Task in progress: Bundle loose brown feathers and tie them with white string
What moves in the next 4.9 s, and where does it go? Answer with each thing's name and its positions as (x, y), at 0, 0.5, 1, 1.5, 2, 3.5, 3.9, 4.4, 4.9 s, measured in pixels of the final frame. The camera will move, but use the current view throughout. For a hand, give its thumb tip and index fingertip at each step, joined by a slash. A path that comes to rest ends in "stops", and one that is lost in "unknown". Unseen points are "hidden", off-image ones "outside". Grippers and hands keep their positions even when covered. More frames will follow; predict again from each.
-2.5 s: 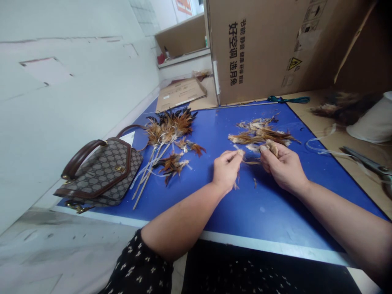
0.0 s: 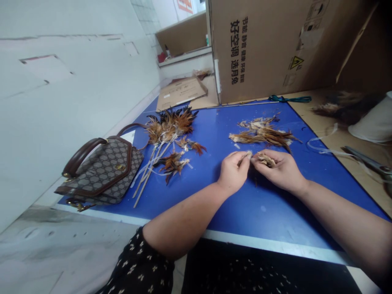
small brown feather bundle: (247, 159) (250, 171) (249, 170) (248, 166) (249, 166) (241, 160) (234, 152) (246, 167) (248, 169)
bunch of loose brown feathers: (265, 160) (268, 158) (266, 159) (265, 153) (263, 154) (268, 152) (274, 148) hidden hidden
left hand: (253, 156)/(253, 157) (256, 157)/(252, 167) (255, 156)/(253, 167) (251, 153)/(251, 156) (252, 153)/(251, 159) (247, 149)/(245, 154) (235, 142)/(237, 143) (258, 157)/(255, 165) (261, 161)/(257, 172)
right hand: (252, 161)/(254, 163) (255, 158)/(251, 156) (254, 161)/(248, 158) (263, 155)/(260, 155) (254, 155)/(258, 158) (257, 154)/(264, 157) (264, 151)/(271, 150) (259, 166)/(250, 150) (258, 166)/(252, 160)

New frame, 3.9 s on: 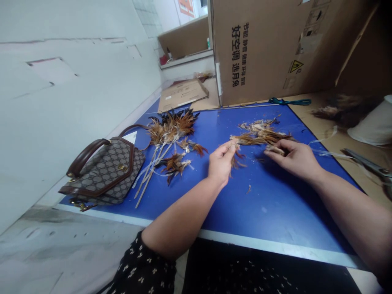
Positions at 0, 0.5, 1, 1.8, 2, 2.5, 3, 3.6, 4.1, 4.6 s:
small brown feather bundle: (235, 154) (247, 168) (249, 171) (251, 173) (249, 175) (249, 173) (248, 173) (249, 175) (249, 174) (247, 173)
left hand: (236, 144)/(238, 145) (259, 158)/(255, 166) (262, 163)/(258, 173) (263, 162)/(267, 174) (262, 165)/(263, 174) (258, 159)/(258, 168) (258, 161)/(255, 168) (263, 169)/(257, 176) (261, 166)/(258, 172) (257, 161)/(254, 168)
right hand: (265, 152)/(271, 152) (260, 168)/(251, 152) (259, 167)/(253, 162) (262, 165)/(258, 169) (259, 164)/(255, 167) (257, 162)/(248, 154) (256, 164)/(246, 154) (259, 168)/(252, 167) (259, 163)/(252, 163) (257, 164)/(246, 156)

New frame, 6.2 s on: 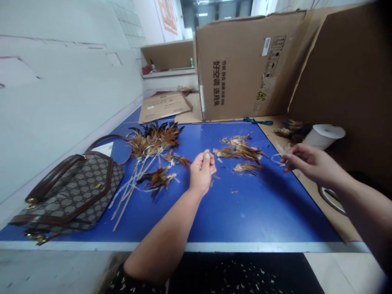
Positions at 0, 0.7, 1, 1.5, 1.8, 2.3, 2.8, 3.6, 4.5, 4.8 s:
small brown feather bundle: (208, 163) (225, 168) (228, 174) (229, 178) (230, 180) (230, 175) stops
left hand: (210, 152)/(213, 158) (227, 167)/(229, 172) (233, 169)/(231, 176) (236, 174)/(231, 181) (237, 174)/(232, 184) (236, 175)/(232, 183) (235, 174)/(235, 179) (233, 172)/(230, 179) (236, 176)/(235, 180) (232, 173)/(232, 178)

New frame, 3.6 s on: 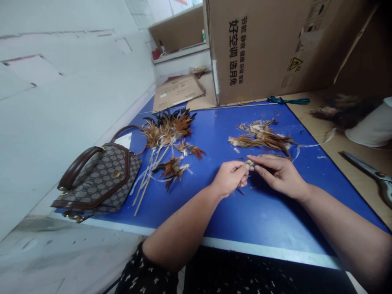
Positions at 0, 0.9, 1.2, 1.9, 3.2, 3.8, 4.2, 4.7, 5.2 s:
small brown feather bundle: (247, 170) (250, 172) (246, 170) (251, 165) (243, 162) (247, 165) (254, 165) (248, 163) (247, 166)
white string: (298, 151) (299, 150) (298, 150) (296, 152) (294, 162) (299, 158) (304, 153) (296, 159) (300, 156)
left hand: (253, 165)/(249, 173) (257, 171)/(256, 175) (252, 166)/(251, 173) (251, 166)/(254, 171) (245, 160)/(247, 162) (244, 165)/(248, 169) (254, 167)/(258, 173) (249, 161)/(251, 163) (247, 168)/(252, 171)
right hand: (256, 167)/(246, 157) (260, 165)/(253, 151) (261, 167)/(254, 161) (255, 168)/(256, 174) (249, 174)/(254, 183) (255, 176)/(256, 182) (257, 166)/(261, 175) (251, 173)/(252, 180) (255, 174)/(258, 180)

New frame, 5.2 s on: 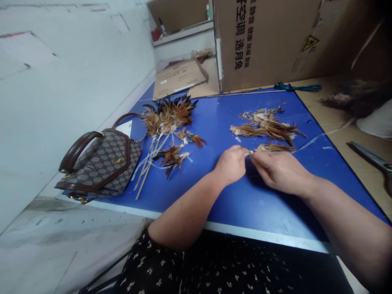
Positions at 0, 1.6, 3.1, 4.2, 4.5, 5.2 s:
small brown feather bundle: (249, 154) (249, 163) (250, 168) (255, 185) (252, 177) (249, 171)
white string: (306, 145) (308, 144) (308, 145) (328, 139) (319, 144) (313, 145)
left hand: (248, 157)/(253, 160) (258, 157)/(255, 154) (260, 156)/(256, 156) (272, 175)/(261, 177) (266, 167)/(257, 169) (261, 160)/(256, 160)
right hand: (256, 163)/(259, 169) (261, 150)/(261, 159) (256, 163)/(262, 169) (269, 154)/(267, 151) (266, 166)/(261, 164) (261, 166)/(259, 165)

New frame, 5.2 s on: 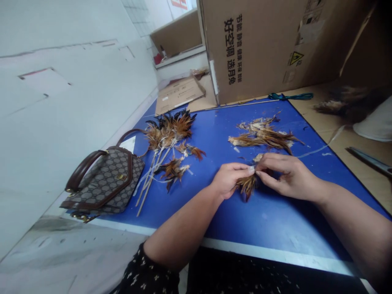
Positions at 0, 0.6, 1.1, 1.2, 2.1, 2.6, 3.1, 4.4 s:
white string: (306, 154) (304, 154) (299, 148) (293, 146) (298, 152) (294, 151) (293, 152) (285, 152)
left hand: (258, 171)/(254, 170) (256, 167)/(252, 168) (253, 163)/(252, 161) (253, 163)/(252, 161) (254, 164)/(252, 161) (250, 160)/(247, 161) (244, 158)/(240, 161) (244, 180)/(249, 179)
right hand: (259, 177)/(257, 176) (257, 169)/(256, 169) (252, 166)/(250, 164) (252, 166)/(248, 162) (252, 167)/(254, 168) (253, 166)/(252, 168) (253, 172)/(251, 173) (266, 185)/(255, 185)

